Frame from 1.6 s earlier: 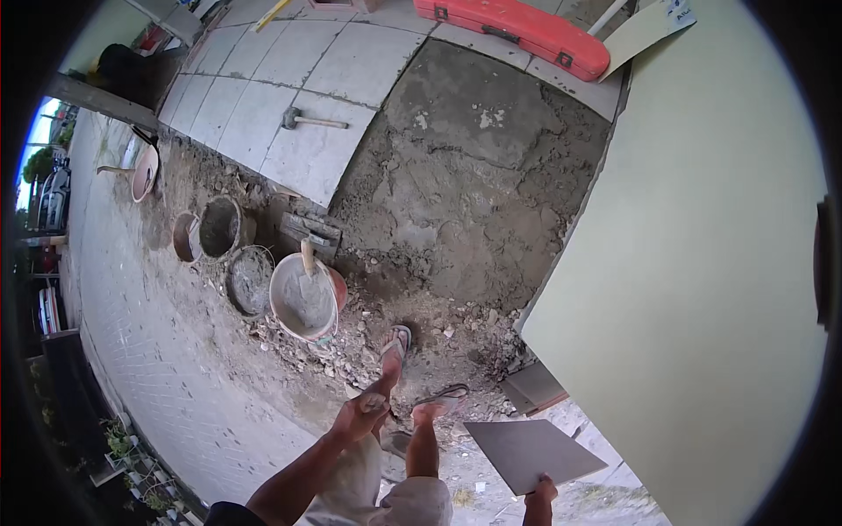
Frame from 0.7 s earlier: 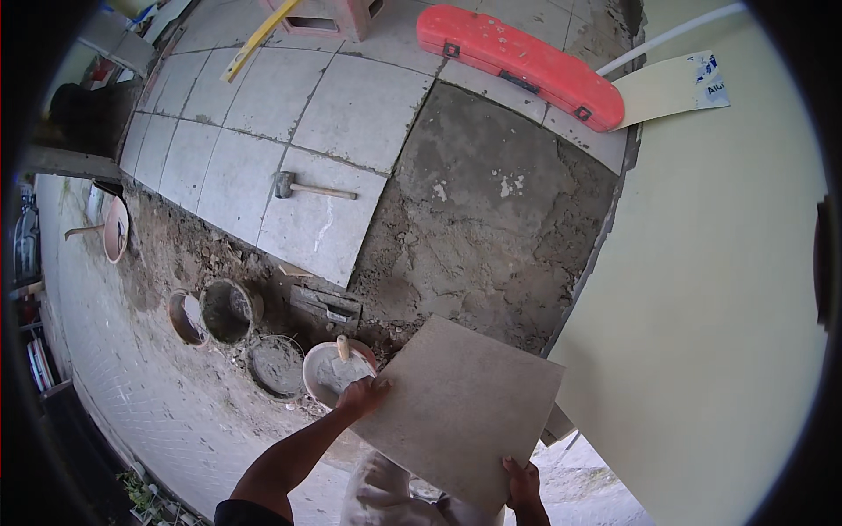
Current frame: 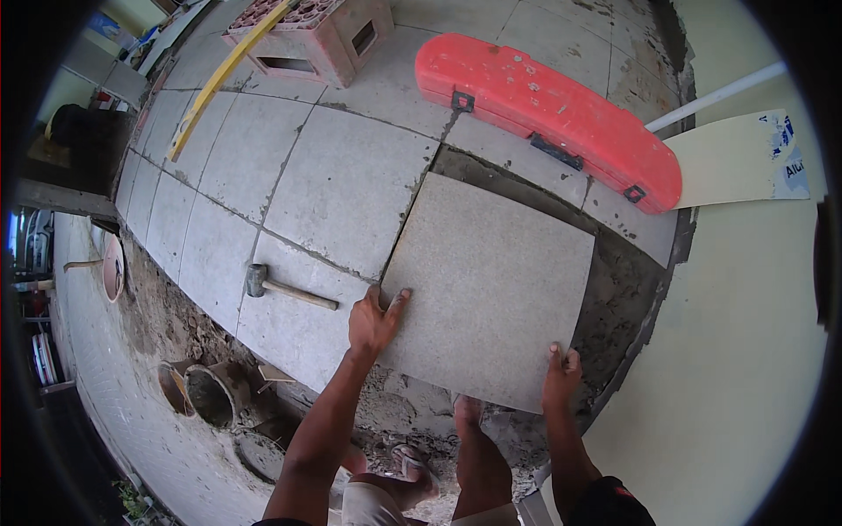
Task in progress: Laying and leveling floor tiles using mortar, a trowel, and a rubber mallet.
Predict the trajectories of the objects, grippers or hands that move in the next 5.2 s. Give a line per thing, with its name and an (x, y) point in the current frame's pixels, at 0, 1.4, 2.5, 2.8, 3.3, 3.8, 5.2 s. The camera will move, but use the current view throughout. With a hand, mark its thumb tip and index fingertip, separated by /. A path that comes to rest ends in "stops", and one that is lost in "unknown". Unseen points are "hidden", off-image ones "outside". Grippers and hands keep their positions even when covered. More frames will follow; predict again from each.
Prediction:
square gray floor tile: (487, 289) (483, 243) stops
rubber mallet with wooden handle: (279, 287) (279, 287) (279, 287) (279, 287) (296, 282) (543, 263) (506, 259)
left hand: (407, 294)/(382, 306) (418, 238)/(394, 239) (414, 242)/(398, 230) (339, 238)/(316, 233) (310, 275)/(306, 284) (447, 267)/(402, 236) (448, 271)/(395, 235)
right hand: (552, 349)/(557, 358) (548, 299)/(557, 294) (536, 300)/(555, 292) (580, 291)/(605, 277) (448, 333)/(450, 313) (527, 334)/(521, 321) (503, 300)/(510, 305)

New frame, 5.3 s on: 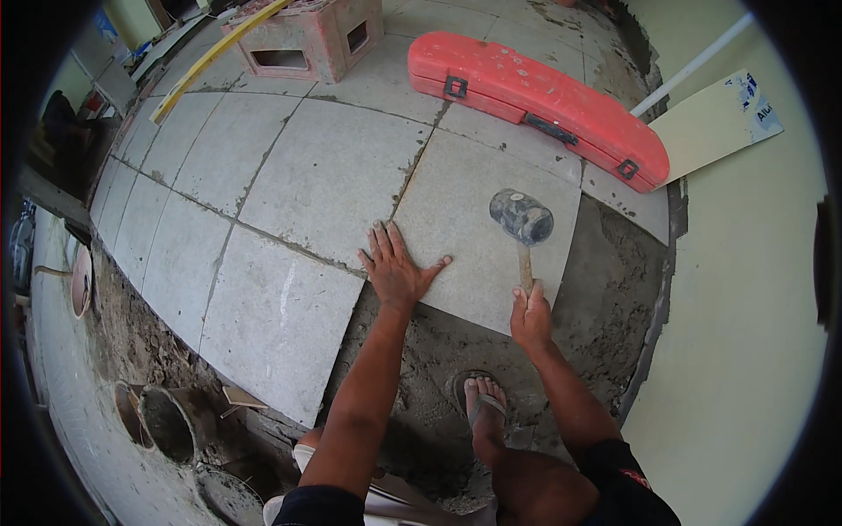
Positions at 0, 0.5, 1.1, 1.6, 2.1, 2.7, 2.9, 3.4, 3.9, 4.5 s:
rubber mallet with wooden handle: (524, 247) (521, 253) (564, 241) (547, 223) (524, 199) (520, 205) (525, 225) (517, 230) stops
flat rectangular mortar trowel: (274, 430) (274, 430) (274, 430) (274, 430) (274, 430) (274, 430) (274, 430) (274, 430) (274, 430) (275, 450)
right hand: (515, 287)/(521, 293) (511, 288)/(518, 292) (551, 297)/(544, 298) (552, 280)/(551, 279) (539, 245)/(552, 230) (532, 258)/(546, 246) (539, 277)/(554, 265) (526, 280)/(544, 263) (362, 437)/(357, 425) (287, 448)/(287, 435)

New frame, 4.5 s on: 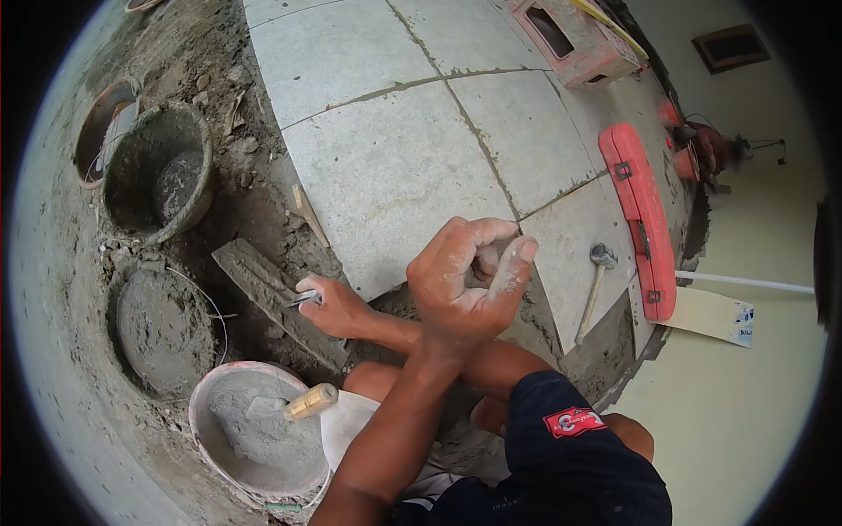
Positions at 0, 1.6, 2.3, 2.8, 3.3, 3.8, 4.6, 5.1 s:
flat rectangular mortar trowel: (279, 300) (559, 286) (591, 381) (638, 322) (618, 333) (575, 413) (620, 334) (641, 329)
left hand: (525, 244)/(508, 231) (468, 234)/(462, 229) (518, 243)/(506, 231) (537, 329)/(564, 286) (536, 324)/(564, 288) (538, 323)/(565, 288) (546, 322)/(569, 275) (549, 323)/(573, 272)
right hand: (304, 308)/(305, 292) (564, 278)/(574, 296) (599, 387)/(593, 397) (640, 330)/(641, 329) (620, 343)/(617, 335) (572, 417)/(572, 422) (610, 345)/(605, 346) (619, 332)/(611, 338)

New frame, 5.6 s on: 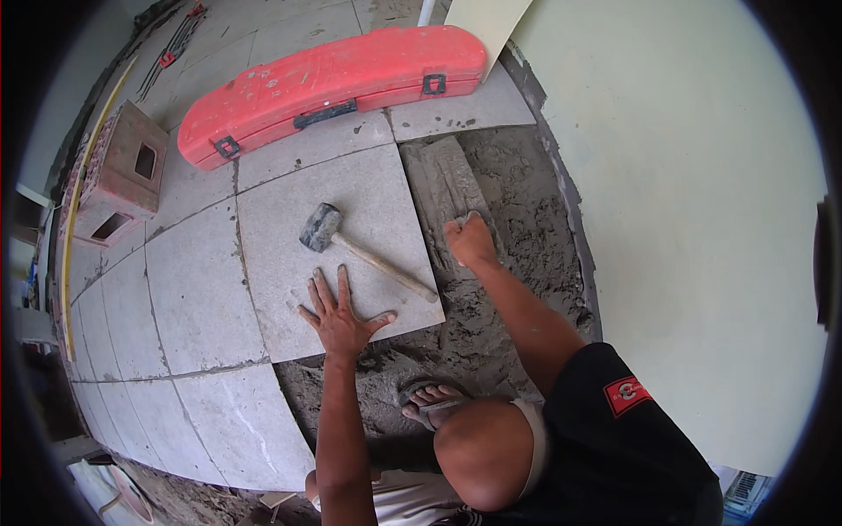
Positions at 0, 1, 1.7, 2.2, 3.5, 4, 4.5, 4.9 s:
rubber mallet with wooden handle: (350, 245) (350, 245) (350, 245) (425, 203) (381, 197) (358, 180) (340, 190) (349, 222)
flat rectangular mortar trowel: (457, 197) (447, 188) (529, 218) stops
left hand: (394, 318)/(340, 268) (396, 317)/(343, 263) (397, 308)/(347, 256) (397, 311)/(352, 249) (382, 295)/(337, 236) stops
right hand: (445, 220)/(461, 225) (449, 206)/(463, 215) (424, 260)/(432, 228) (447, 249)/(454, 252) (405, 242)/(414, 247) (388, 231)/(396, 240) (376, 231)/(383, 235) (393, 241)/(396, 243)

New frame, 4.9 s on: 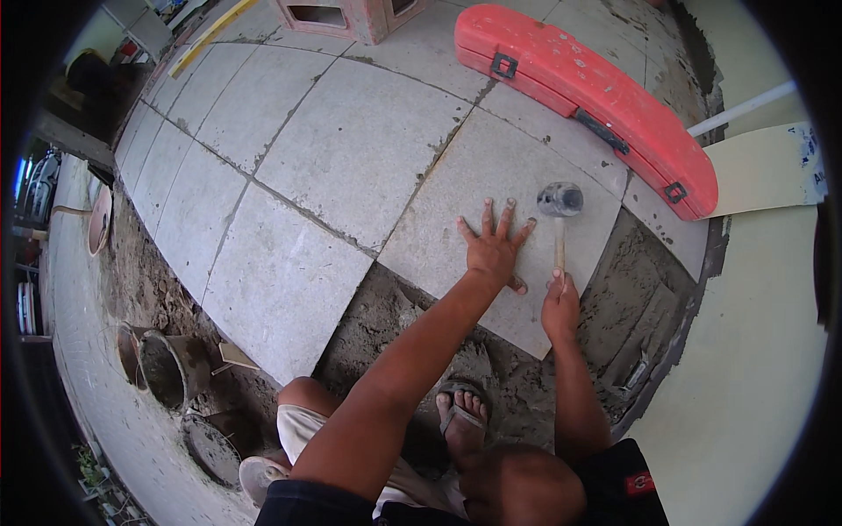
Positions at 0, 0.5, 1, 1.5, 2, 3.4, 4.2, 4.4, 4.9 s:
square gray floor tile: (503, 226) (503, 226) (503, 226) (503, 226) (503, 226) (556, 189) (603, 169) (604, 153) (609, 139)
rubber mallet with wooden handle: (559, 227) (603, 217) (557, 307) (540, 317) (540, 317) (668, 182) (626, 153) hidden hidden
flat rectangular mortar trowel: (646, 342) (646, 342) (646, 342) (646, 342) (646, 342) (646, 342) (646, 342) (639, 341) (595, 293)
left hand: (519, 295)/(532, 222) (522, 295)/(532, 223) (402, 263)/(384, 259) (395, 252)/(391, 261) (403, 242)/(404, 254) (499, 192)/(393, 108) (539, 116)/(440, 37) (547, 92)/(479, 24) (547, 67)/(506, 4)
right hand: (568, 271)/(561, 272) (582, 266)/(572, 270) (541, 346)/(550, 357) (527, 351)/(542, 349) (536, 350)/(545, 342) (683, 222)/(684, 221) (651, 357)/(659, 366) (644, 354)/(635, 362) (601, 321)/(615, 310)

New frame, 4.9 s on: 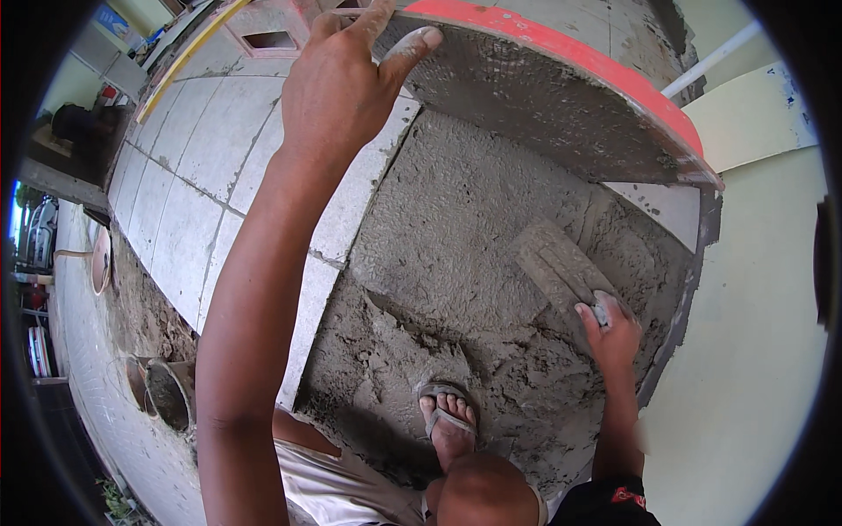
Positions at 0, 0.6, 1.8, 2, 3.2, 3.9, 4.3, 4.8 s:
square gray floor tile: (553, 108) (555, 110) (553, 112) (553, 114) (549, 127) (529, 114) (542, 121) (545, 117)
flat rectangular mortar trowel: (570, 279) (489, 187) (432, 263) (449, 238) (507, 223) (486, 349) (474, 319) (556, 273)
left hand: (439, 44)/outside (440, 49)/outside (441, 74)/(387, 4) (437, 83)/(386, 16) (452, 60)/outside (425, 96)/(385, 11) (429, 98)/(384, 8) (440, 95)/(384, 3)
right hand: (583, 308)/(599, 295) (475, 176)/(492, 179) (444, 281)/(461, 264) (446, 242)/(463, 234) (512, 230)/(525, 227) (490, 375)/(505, 359) (472, 339)/(480, 323) (564, 282)/(576, 274)

